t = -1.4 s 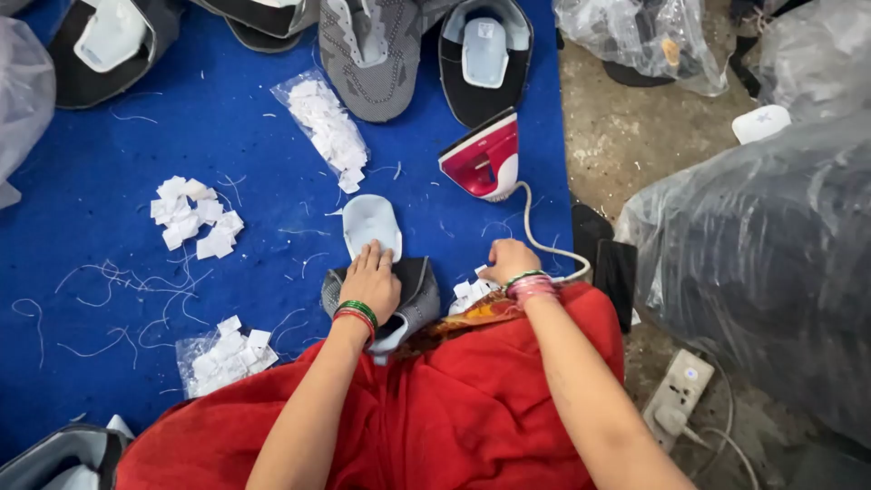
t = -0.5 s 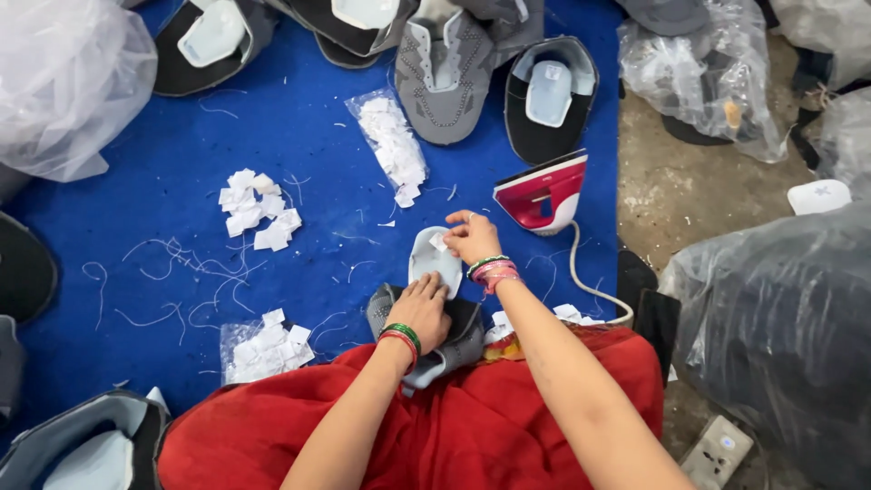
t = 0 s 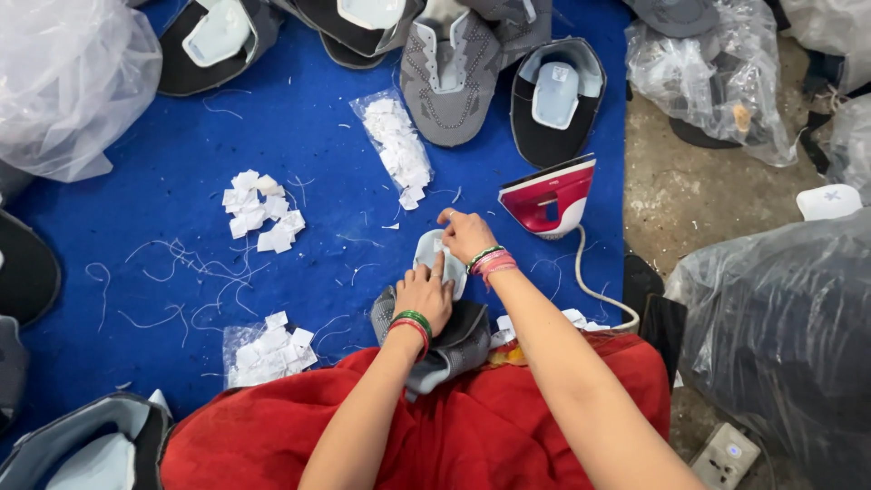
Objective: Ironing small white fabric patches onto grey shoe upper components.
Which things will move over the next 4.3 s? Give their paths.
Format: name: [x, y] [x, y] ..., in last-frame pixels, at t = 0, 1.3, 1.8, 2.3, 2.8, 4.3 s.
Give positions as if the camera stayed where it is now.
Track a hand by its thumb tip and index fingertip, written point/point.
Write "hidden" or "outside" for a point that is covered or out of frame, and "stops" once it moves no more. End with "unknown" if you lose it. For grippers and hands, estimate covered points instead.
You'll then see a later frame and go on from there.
pink and white electric iron: [550, 199] [536, 176] [491, 234] [493, 239] [498, 243] [551, 181]
grey shoe upper with pale blue tongue: [433, 324] [431, 321] [432, 324] [438, 310] stops
small white fabric patch: [438, 244] [441, 245] hidden hidden hidden [457, 237]
left hand: [451, 284]/[438, 252] [444, 282]/[436, 247] [452, 283]/[438, 249] [494, 329]/[457, 269] [487, 334]/[459, 271] [485, 329]/[459, 268]
right hand: [446, 237]/[442, 223] [531, 198]/[548, 186] [452, 250]/[470, 226] [458, 254]/[477, 232] [468, 251]/[486, 225] [544, 197]/[573, 194]

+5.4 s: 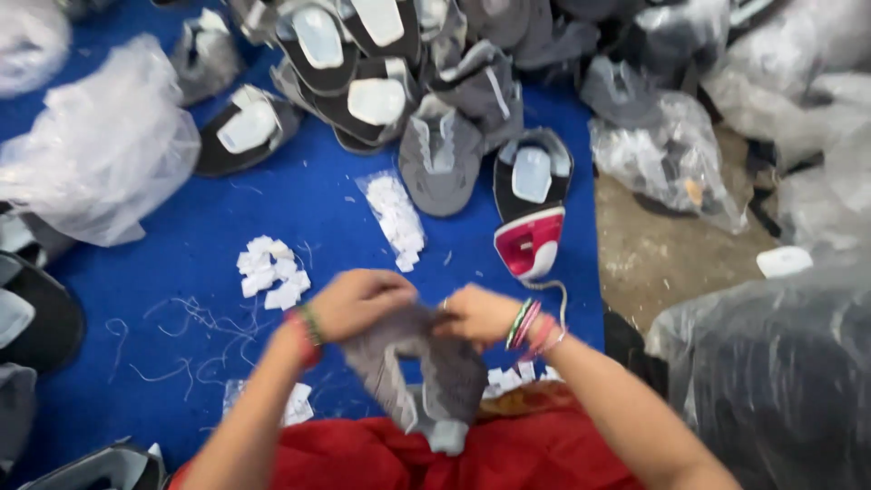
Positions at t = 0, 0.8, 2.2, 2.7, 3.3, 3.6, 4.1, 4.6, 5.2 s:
pink and white electric iron: [531, 244] [531, 244] [531, 244] [531, 244] [531, 244] [531, 244] [531, 244] [521, 220] [469, 291]
grey shoe upper with pale blue tongue: [98, 471] [59, 395] [435, 352] [428, 365] [437, 369] [436, 368] [433, 369] stops
small white fabric patch: hidden hidden hidden [308, 271] [395, 287] [432, 295] [429, 293] [431, 299] hidden
left hand: [397, 303]/[395, 296] [27, 321]/[28, 295] [303, 288]/[300, 279] [302, 271]/[301, 271] [425, 293]/[427, 290] [416, 322]/[425, 298] [415, 336]/[423, 301] [415, 334]/[424, 304] [420, 336]/[421, 321]
right hand: [453, 322]/[447, 318] [448, 359]/[439, 356] [433, 374]/[409, 356] [423, 387]/[412, 360] [433, 364]/[439, 300] [433, 363]/[434, 300] [438, 361]/[436, 301] [514, 240]/[531, 231] [439, 305]/[461, 294]

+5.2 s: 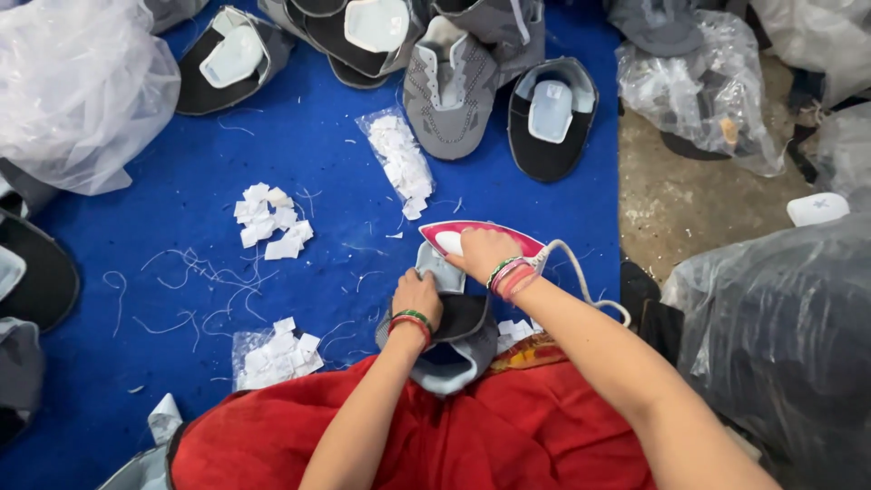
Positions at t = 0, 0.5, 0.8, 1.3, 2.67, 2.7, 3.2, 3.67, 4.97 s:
pink and white electric iron: [482, 244] [493, 247] [503, 244] [500, 243] [543, 169] [547, 174] [555, 192] stops
grey shoe upper with pale blue tongue: [440, 327] [443, 327] [442, 323] [443, 324] [446, 321] [445, 320] [446, 316] [458, 327] [661, 105]
left hand: [427, 288]/[428, 273] [496, 336]/[466, 286] [490, 341]/[466, 284] [486, 343]/[466, 283] [488, 340]/[468, 280] [487, 340]/[468, 280] [488, 338]/[467, 277] [474, 305]/[453, 286] unknown
right hand: [448, 257]/[470, 246] [461, 249]/[482, 241] [470, 254]/[491, 242] [466, 242]/[490, 233] [537, 185]/[554, 188] [541, 191]/[556, 194] [497, 260]/[504, 248] [459, 258]/[468, 258] [376, 266]/[341, 269]

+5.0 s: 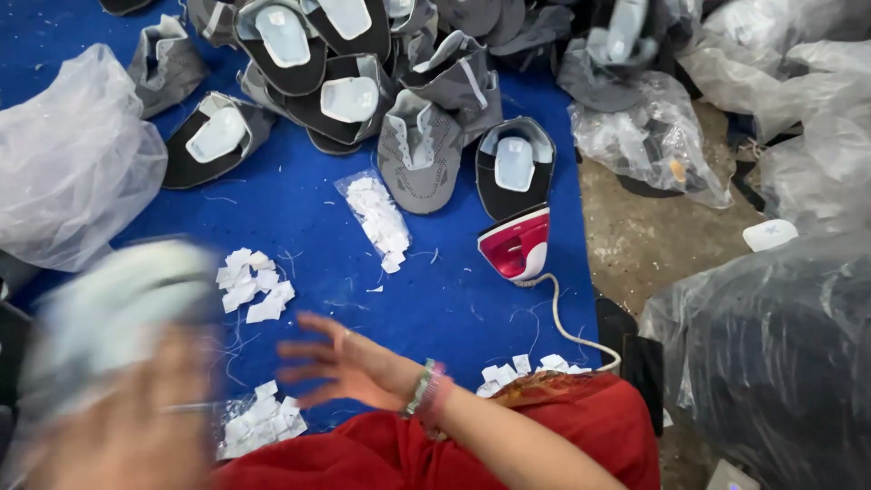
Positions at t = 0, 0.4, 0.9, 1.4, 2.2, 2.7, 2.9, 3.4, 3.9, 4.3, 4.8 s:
pink and white electric iron: [516, 245] [516, 245] [516, 245] [516, 245] [516, 245] [516, 245] [516, 245] [516, 245] [516, 245] [516, 245] [479, 243]
grey shoe upper with pale blue tongue: hidden [370, 279] [424, 303] [425, 369] [423, 373] [421, 379] stops
small white fabric patch: hidden hidden hidden hidden [508, 337] [441, 311] [444, 310] [423, 305] stops
right hand: [343, 333]/[310, 339] [438, 250]/[399, 243] [473, 263]/[460, 254] [420, 415]/[418, 379] [502, 335]/[505, 326] [449, 309]/[446, 301] [445, 305]/[438, 298] [423, 298]/[423, 276] [422, 298]/[419, 273] [491, 289]/[508, 284] [477, 264]/[497, 250]

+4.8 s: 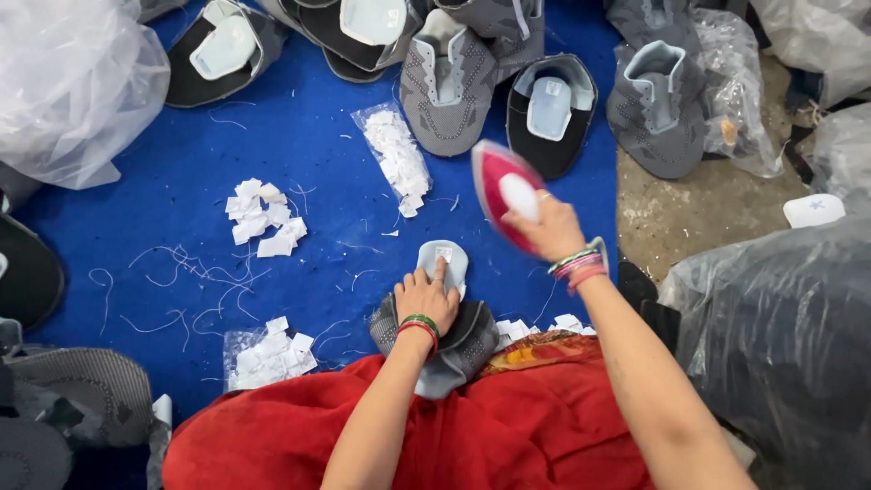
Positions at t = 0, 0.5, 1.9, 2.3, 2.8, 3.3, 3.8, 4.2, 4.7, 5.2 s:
pink and white electric iron: [510, 195] [490, 254] [482, 248] [490, 253] [530, 203] [538, 208] stops
grey shoe upper with pale blue tongue: [434, 331] [439, 334] [432, 325] [434, 327] [434, 326] [436, 328] [431, 322] [417, 227] hidden hidden
grey shoe upper with pale blue tongue: [79, 392] [79, 392] [79, 392] [79, 392] [79, 392] [79, 392] [79, 392] [79, 392] [91, 351] [109, 292]
small white fabric patch: [444, 255] hidden hidden hidden [446, 252] [446, 252] [439, 212] [430, 159] hidden hidden
left hand: [451, 290]/[439, 258] [485, 323]/[454, 284] [484, 355]/[458, 292] [484, 354]/[458, 290] [484, 355]/[458, 290] [485, 356]/[459, 290] [429, 290]/[438, 276] [384, 321]/[408, 284] unknown
right hand: [504, 217]/[526, 204] [453, 266]/[470, 245] [452, 257]/[466, 231] [463, 258]/[474, 228] [533, 211]/[561, 203] [465, 272]/[466, 259] [461, 235]/[468, 227] [472, 219]/[464, 201] [661, 76]/[648, 59] [443, 272]/[426, 264]

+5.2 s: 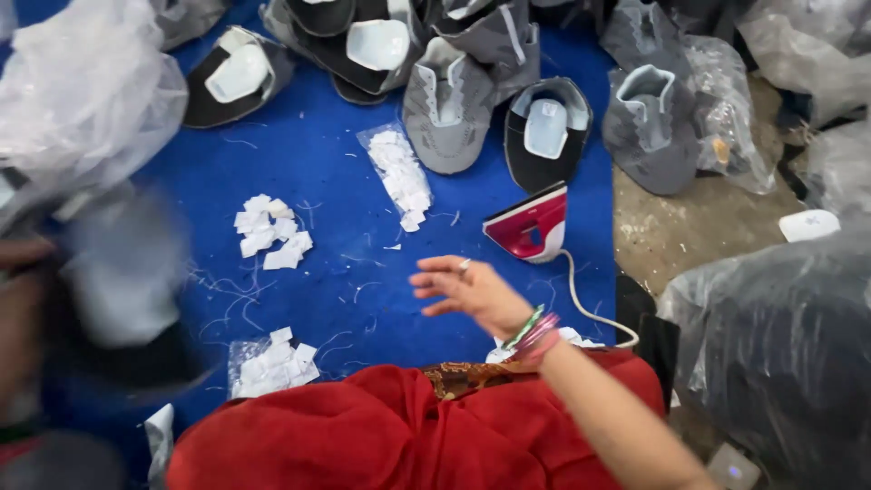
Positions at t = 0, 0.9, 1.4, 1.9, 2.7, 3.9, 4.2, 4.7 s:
pink and white electric iron: [529, 225] [529, 225] [529, 225] [529, 225] [529, 225] [509, 196] [502, 241] [493, 252]
grey shoe upper with pale blue tongue: [120, 289] [454, 258] [445, 310] [443, 312] [434, 307] stops
small white fabric patch: hidden hidden hidden [406, 212] hidden [448, 250] hidden hidden
left hand: [87, 261]/[85, 241] [429, 231]/[417, 229] [406, 224]/[406, 220] [404, 210]/[400, 209] [438, 241]/[437, 235] [432, 275]/[443, 248] [437, 275]/[444, 248] [481, 327]/[456, 281]
right hand: [438, 272]/[422, 266] [483, 221]/[488, 211] [434, 343]/[423, 304] [421, 326]/[429, 316] [442, 314]/[451, 248] [505, 211]/[525, 198] [466, 260]/[484, 236] [457, 263]/[475, 241]

